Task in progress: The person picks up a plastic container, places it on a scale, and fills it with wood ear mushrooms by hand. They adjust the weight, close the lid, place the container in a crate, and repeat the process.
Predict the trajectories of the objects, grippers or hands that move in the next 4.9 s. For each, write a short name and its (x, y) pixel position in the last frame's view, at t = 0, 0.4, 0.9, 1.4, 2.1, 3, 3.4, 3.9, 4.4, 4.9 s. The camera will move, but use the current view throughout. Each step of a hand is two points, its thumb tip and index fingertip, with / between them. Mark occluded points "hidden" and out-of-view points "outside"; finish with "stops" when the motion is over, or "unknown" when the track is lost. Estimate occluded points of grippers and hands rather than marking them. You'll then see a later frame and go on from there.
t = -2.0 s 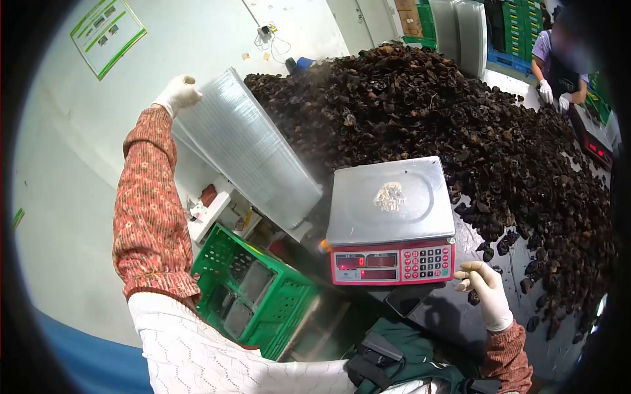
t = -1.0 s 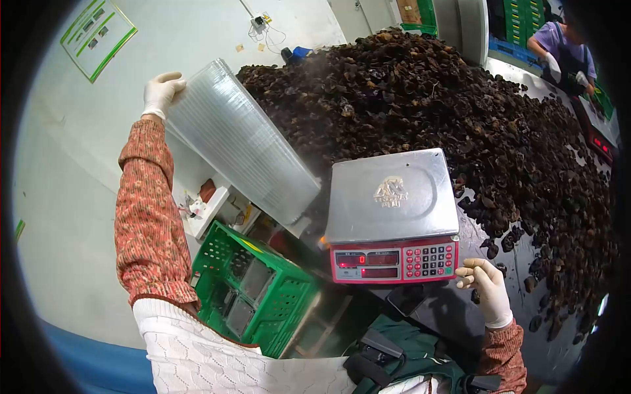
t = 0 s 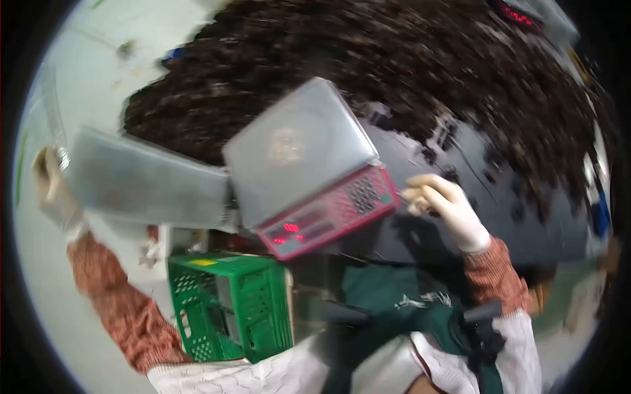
clear plastic clamshell container: (49, 123) (295, 148) (294, 155) stops
small handful of wood ear mushrooms: hidden (457, 200) (458, 190) (448, 210) (270, 159) (292, 186) stops
handful of wood ear mushrooms: hidden hidden hidden hidden hidden (440, 224) (468, 214) (467, 228) (471, 233) (482, 237)
left hand: (54, 153)/(56, 147) (286, 203)/(288, 189) (444, 218)/(447, 193) (435, 194)/(449, 192) (269, 153)/(264, 136) (437, 201)/(454, 205) (463, 195)/(479, 196) (465, 205)/(478, 209) (470, 208)/(481, 213) (482, 217)/(490, 217)
right hand: (424, 190)/(409, 186) (472, 253)/(469, 241) (468, 200)/(475, 178) (463, 202)/(464, 195) (435, 167)/(443, 150) (489, 190)/(500, 179) (497, 203)/(501, 191) (516, 163)/(517, 160) (529, 215)/(536, 207) (539, 214)/(546, 207)

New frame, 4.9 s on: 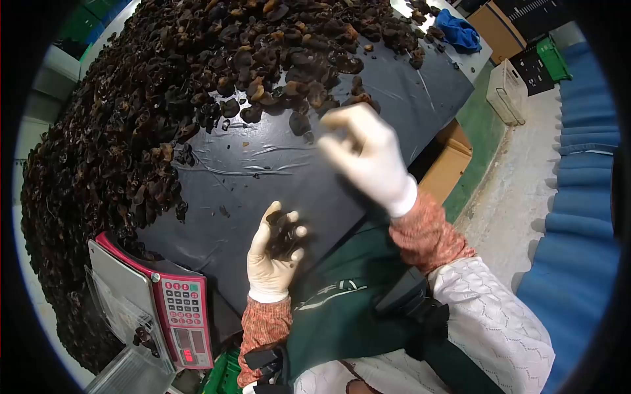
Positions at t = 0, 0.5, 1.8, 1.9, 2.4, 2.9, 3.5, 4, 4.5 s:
handful of wood ear mushrooms: (282, 235) (297, 234) (297, 236) (300, 233) (287, 255) (205, 276) (130, 330) stops
left hand: (258, 224)/(275, 204) (277, 222)/(291, 199) (281, 227)/(292, 204) (278, 225)/(292, 204) (265, 235)/(273, 206) (172, 305)/(172, 279) (126, 337)/(107, 329) (277, 219)/(247, 192) (225, 236)/(197, 213)
right hand: (322, 147)/(325, 126) (360, 128)/(340, 120) (353, 99)/(335, 108) (328, 133)/(313, 145) (281, 252)/(254, 224) (194, 320)/(147, 287) (346, 127)/(350, 101) (290, 158)/(274, 142) (242, 218)/(218, 197)

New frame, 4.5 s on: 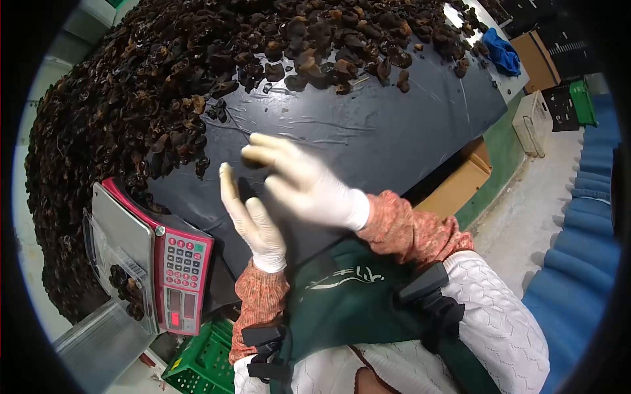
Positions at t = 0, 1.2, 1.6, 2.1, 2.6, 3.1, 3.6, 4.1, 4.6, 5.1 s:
left hand: (249, 198)/(223, 169) (226, 213)/(212, 194) (248, 199)/(239, 197) (247, 187)/(222, 168) (274, 205)/(265, 200) (282, 205)/(273, 192) (262, 195)/(260, 179) (263, 197)/(260, 184) (261, 197)/(261, 186) (269, 197)/(265, 183)
right hand: (273, 182)/(252, 155) (370, 181)/(366, 163) (307, 210)/(299, 205) (294, 192)/(285, 185) (204, 192)/(197, 190) (423, 166)/(424, 165) (318, 23)/(328, 5) (304, 176)/(278, 160) (291, 129)/(271, 100) (284, 95)/(273, 69)

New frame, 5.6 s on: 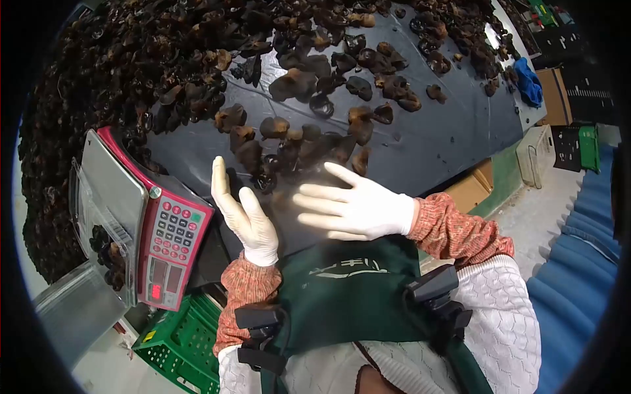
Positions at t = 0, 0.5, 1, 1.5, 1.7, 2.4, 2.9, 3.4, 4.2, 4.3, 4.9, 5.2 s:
large handful of wood ear mushrooms: (296, 150) (296, 150) (296, 150) (296, 150) (296, 150) (267, 159) (279, 163) stops
left hand: (239, 189)/(217, 161) (278, 193)/(226, 165) (300, 195)/(241, 156) (298, 194)/(241, 155) (296, 196)/(240, 157) (294, 196)/(234, 159) (296, 195)/(227, 161) stops
right hand: (330, 234)/(303, 218) (332, 187)/(344, 140) (348, 153)/(341, 115) (316, 169)/(303, 159) (346, 151)/(324, 150) (295, 174)/(284, 146) (318, 86)/(313, 68) (271, 117)/(278, 107) (282, 124)/(277, 121) (358, 117)/(355, 114) (404, 99)/(405, 82) (385, 147)/(384, 109)

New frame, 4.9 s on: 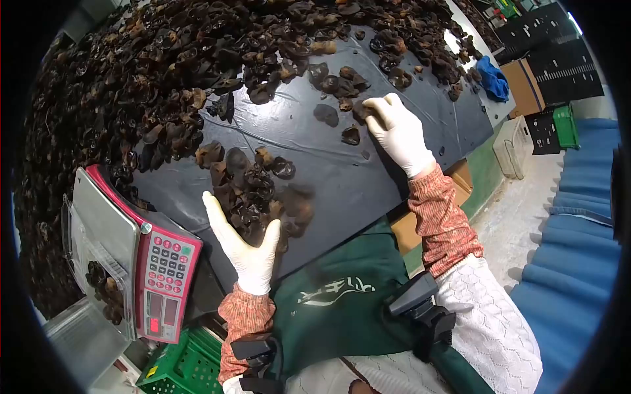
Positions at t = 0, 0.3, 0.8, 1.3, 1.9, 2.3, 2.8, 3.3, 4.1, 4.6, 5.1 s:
right hand: (368, 118)/(368, 103) (352, 167)/(347, 132) (382, 164)/(385, 158) (384, 140)/(383, 132) (421, 158)/(424, 147) (322, 131)/(313, 118) (383, 146)/(384, 126) (373, 82)/(372, 72) (314, 76)/(328, 63) (319, 110)/(320, 75) (293, 160)/(288, 151)

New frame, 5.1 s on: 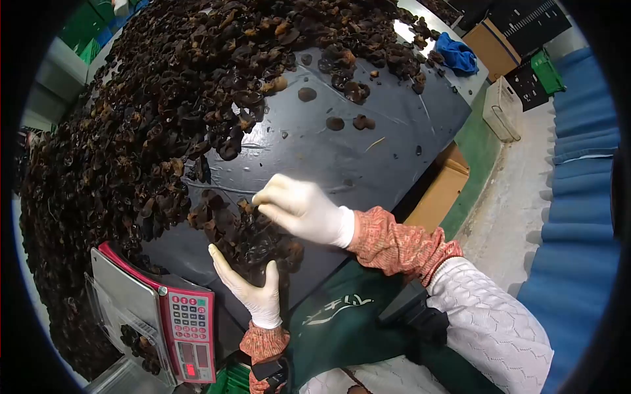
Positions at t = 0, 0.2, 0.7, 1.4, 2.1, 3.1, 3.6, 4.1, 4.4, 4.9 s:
large handful of wood ear mushrooms: (249, 236) (249, 236) (249, 236) (246, 242) (276, 242) (138, 345) (144, 331) (148, 319) (148, 313) (148, 313)
small clump of wood ear mushrooms: hidden hidden hidden hidden hidden hidden hidden hidden (97, 332) (249, 231)
left hand: (267, 263)/(212, 248) (271, 262)/(212, 248) (262, 263)/(203, 252) (264, 266)/(205, 254) (286, 269)/(225, 235) (142, 361)/(115, 359) (155, 346)/(108, 351) (156, 335)/(110, 330) (151, 352)/(108, 340) (136, 373)/(124, 364)
right hand: (265, 210)/(259, 203) (254, 255)/(238, 235) (345, 127)/(342, 123) (267, 218)/(248, 210) (296, 254)/(236, 239) (137, 360)/(118, 361) (137, 369)/(124, 364) (132, 344)/(123, 338) (92, 335)/(96, 336) (255, 225)/(231, 218)

